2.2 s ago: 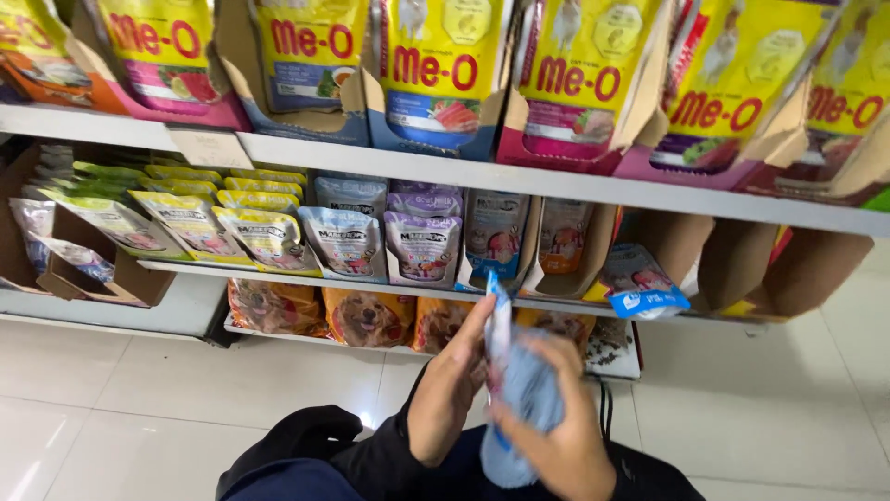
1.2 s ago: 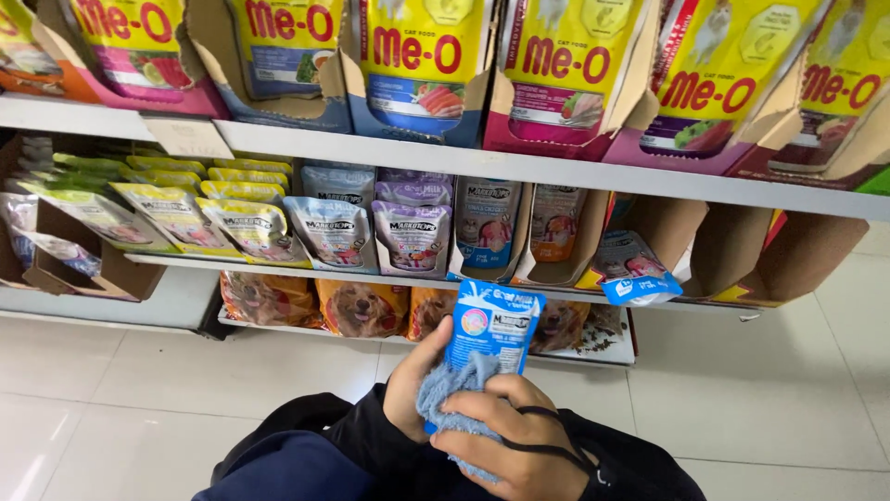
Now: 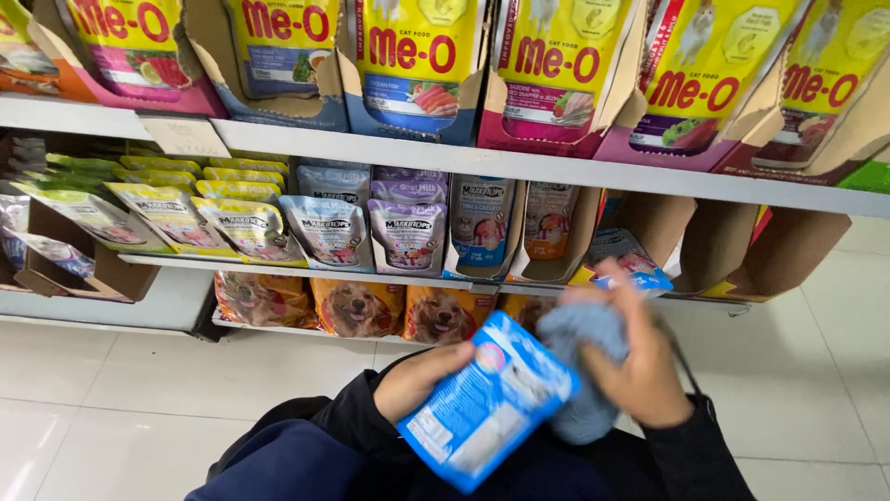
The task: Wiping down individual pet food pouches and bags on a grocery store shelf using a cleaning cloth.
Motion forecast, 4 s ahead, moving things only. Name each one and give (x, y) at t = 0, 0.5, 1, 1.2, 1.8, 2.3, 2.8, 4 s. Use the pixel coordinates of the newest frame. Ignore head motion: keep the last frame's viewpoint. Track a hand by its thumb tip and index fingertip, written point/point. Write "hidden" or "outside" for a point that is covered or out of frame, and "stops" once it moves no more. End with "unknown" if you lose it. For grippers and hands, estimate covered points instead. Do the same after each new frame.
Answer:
light blue cleaning cloth: (584, 365) (586, 385) (520, 303) (506, 290) (515, 361) (536, 351) (621, 379) (618, 364)
blue cat food pouch: (487, 401) (530, 317) (490, 229) (474, 221) stops
blue cat food pouch: (626, 262) (626, 262) (626, 262) (626, 262) (626, 262) (626, 262) (616, 272) (636, 281)
left hand: (468, 354)/(495, 363) (446, 299)/(464, 303) (475, 327)/(483, 295) (478, 331)/(479, 293) (472, 340)/(461, 312) (478, 317)/(476, 274) (492, 313)/(477, 270) (579, 369)/(580, 327)
right hand: (571, 350)/(580, 298) (576, 337)/(559, 297) (507, 232)/(509, 206) (488, 222)/(499, 197) (466, 299)/(473, 253) (528, 298)/(514, 254) (616, 310)/(625, 262) (627, 312)/(622, 276)

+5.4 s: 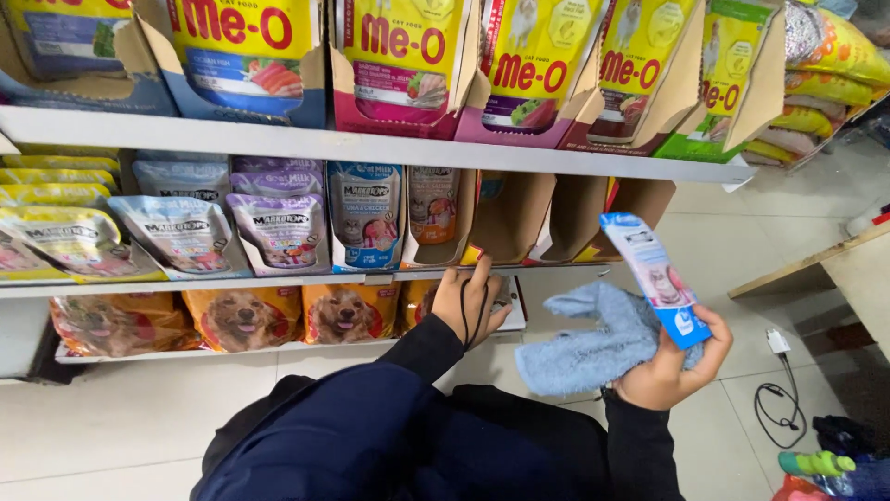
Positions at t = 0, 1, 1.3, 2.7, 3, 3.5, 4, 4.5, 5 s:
light blue cleaning cloth: (591, 345) (453, 435) (432, 369) (384, 378) (389, 392) (333, 368) (341, 363) (379, 357) (425, 342)
blue cat food pouch: (655, 278) (356, 294) (350, 316) (347, 379) (351, 347) (291, 335) (316, 321) (330, 358) (342, 390)
left hand: (507, 309)/(491, 278) (330, 290)/(371, 256) (318, 302)/(368, 281) (337, 369)/(369, 360) (360, 359)/(346, 316) (285, 354)/(321, 337) (273, 351)/(318, 330) (286, 364)/(332, 358) (308, 375)/(339, 365)
right hand: (670, 319)/(690, 308) (449, 422)/(456, 357) (458, 340)/(472, 307) (371, 331)/(369, 304) (406, 316)/(377, 290) (329, 457)/(303, 418) (337, 448)/(303, 433) (357, 390)/(348, 358) (443, 291)/(450, 250)

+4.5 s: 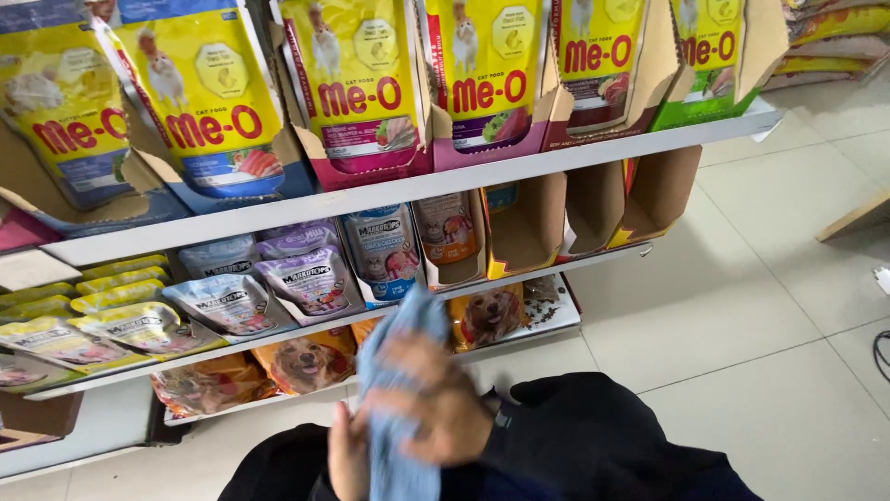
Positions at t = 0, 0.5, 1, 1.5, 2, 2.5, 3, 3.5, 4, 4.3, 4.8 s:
light blue cleaning cloth: (400, 397) (444, 374) (357, 394) (363, 406) (455, 373) (391, 401) (403, 388) (446, 391) (433, 412) (367, 418) (369, 443)
blue cat food pouch: (373, 398) (392, 427) (360, 362) (408, 378) (414, 415) (390, 363) (383, 368) (430, 402) (486, 461) (401, 359) (397, 378)
left hand: (337, 410)/(378, 397) (360, 416)/(389, 402) (292, 393)/(349, 367) (344, 393)/(380, 380) (393, 408)/(419, 390) (358, 395)/(406, 379) (364, 383)/(411, 366) (405, 399)/(441, 389) (389, 393)/(423, 376) (387, 392)/(420, 376) (353, 382)/(421, 377)
right hand: (386, 431)/(369, 403) (454, 321)/(451, 281) (364, 480)/(339, 468) (379, 474)/(358, 456) (476, 348)/(463, 313) (372, 463)/(351, 461) (389, 442)/(379, 442) (448, 348)/(441, 332) (429, 375)/(420, 348) (390, 459)/(370, 443) (410, 464)/(389, 455)

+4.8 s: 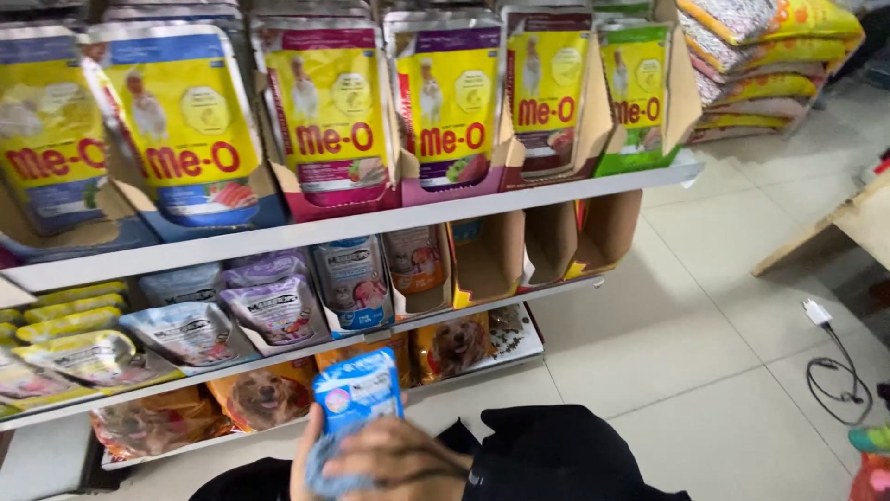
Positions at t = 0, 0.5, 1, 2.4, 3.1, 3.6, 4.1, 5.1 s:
light blue cleaning cloth: (334, 466) (429, 443) hidden (435, 458) (434, 329) (378, 312) (387, 298) (417, 308)
blue cat food pouch: (362, 404) (348, 440) (409, 460) (376, 447) (377, 285) (335, 286) (348, 272) (368, 286)
left hand: (316, 408)/(385, 402) (332, 453)/(347, 436) (394, 475)/(389, 438) (374, 452)/(389, 437) (338, 383)/(339, 364) (352, 362)/(353, 335) (378, 376)/(374, 340) (386, 369)/(372, 318)
right hand: (374, 486)/(354, 477) (445, 423)/(417, 372) (434, 484)/(387, 452) (403, 445)/(391, 409) (441, 273)/(428, 263) (387, 255)/(375, 253) (383, 245)/(391, 233) (417, 277)/(416, 234)

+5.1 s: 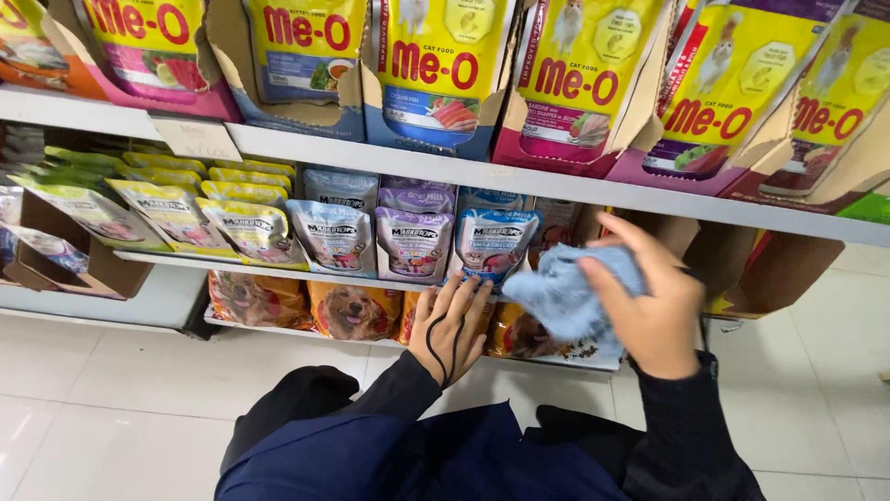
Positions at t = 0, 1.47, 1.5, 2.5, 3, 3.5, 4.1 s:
light blue cleaning cloth: (573, 295) (510, 307) (508, 303) (506, 294) (501, 292) (524, 278) (523, 283)
blue cat food pouch: (492, 248) (483, 238) (483, 236) (476, 236) (474, 234) (483, 231) (487, 229)
left hand: (482, 335)/(490, 281) (484, 328)/(478, 299) (485, 329)/(478, 300) (477, 319)/(477, 291) (483, 328)/(477, 303) (486, 328)/(483, 295) (493, 336)/(489, 285)
right hand: (584, 262)/(603, 216) (490, 256)/(500, 185) (488, 253)/(498, 184) (483, 236)/(510, 196) (481, 232)/(503, 194) (488, 214)/(531, 189) (501, 241)/(516, 200)

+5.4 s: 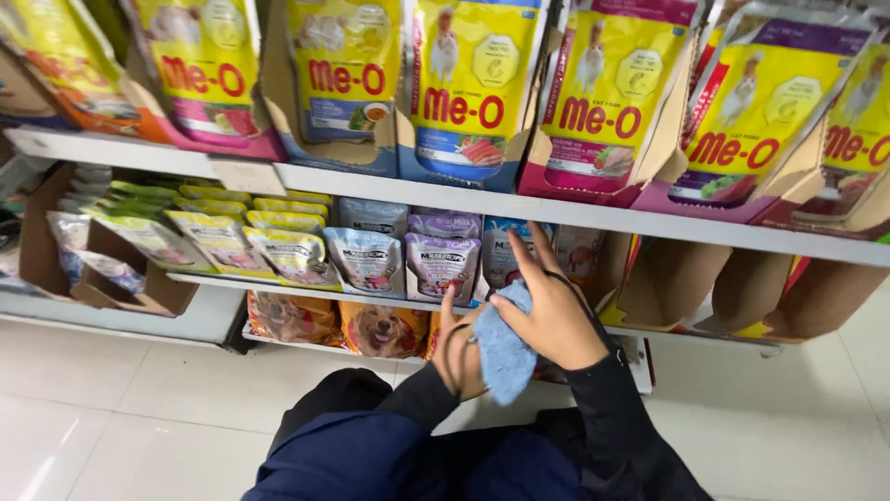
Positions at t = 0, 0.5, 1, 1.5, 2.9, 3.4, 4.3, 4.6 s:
light blue cleaning cloth: (505, 345) (476, 333) (461, 318) (448, 300) (481, 335) (492, 372) (490, 428) (503, 451)
orange dog food bag: (437, 337) (437, 337) (437, 337) (437, 337) (437, 337) (460, 345) (469, 387) (456, 396)
left hand: (507, 361)/(512, 328) (419, 307)/(424, 290) (423, 313)/(426, 296) (429, 320)/(422, 294) (421, 431)/(425, 401) (428, 436)/(431, 400) (419, 382)/(428, 365) (416, 398)/(404, 322)
right hand: (499, 298)/(510, 228) (461, 297)/(469, 221) (446, 277)/(451, 246) (445, 258)/(454, 243) (479, 315)/(499, 303) (499, 335)/(526, 308) (495, 391)/(503, 392) (509, 397)/(521, 405)

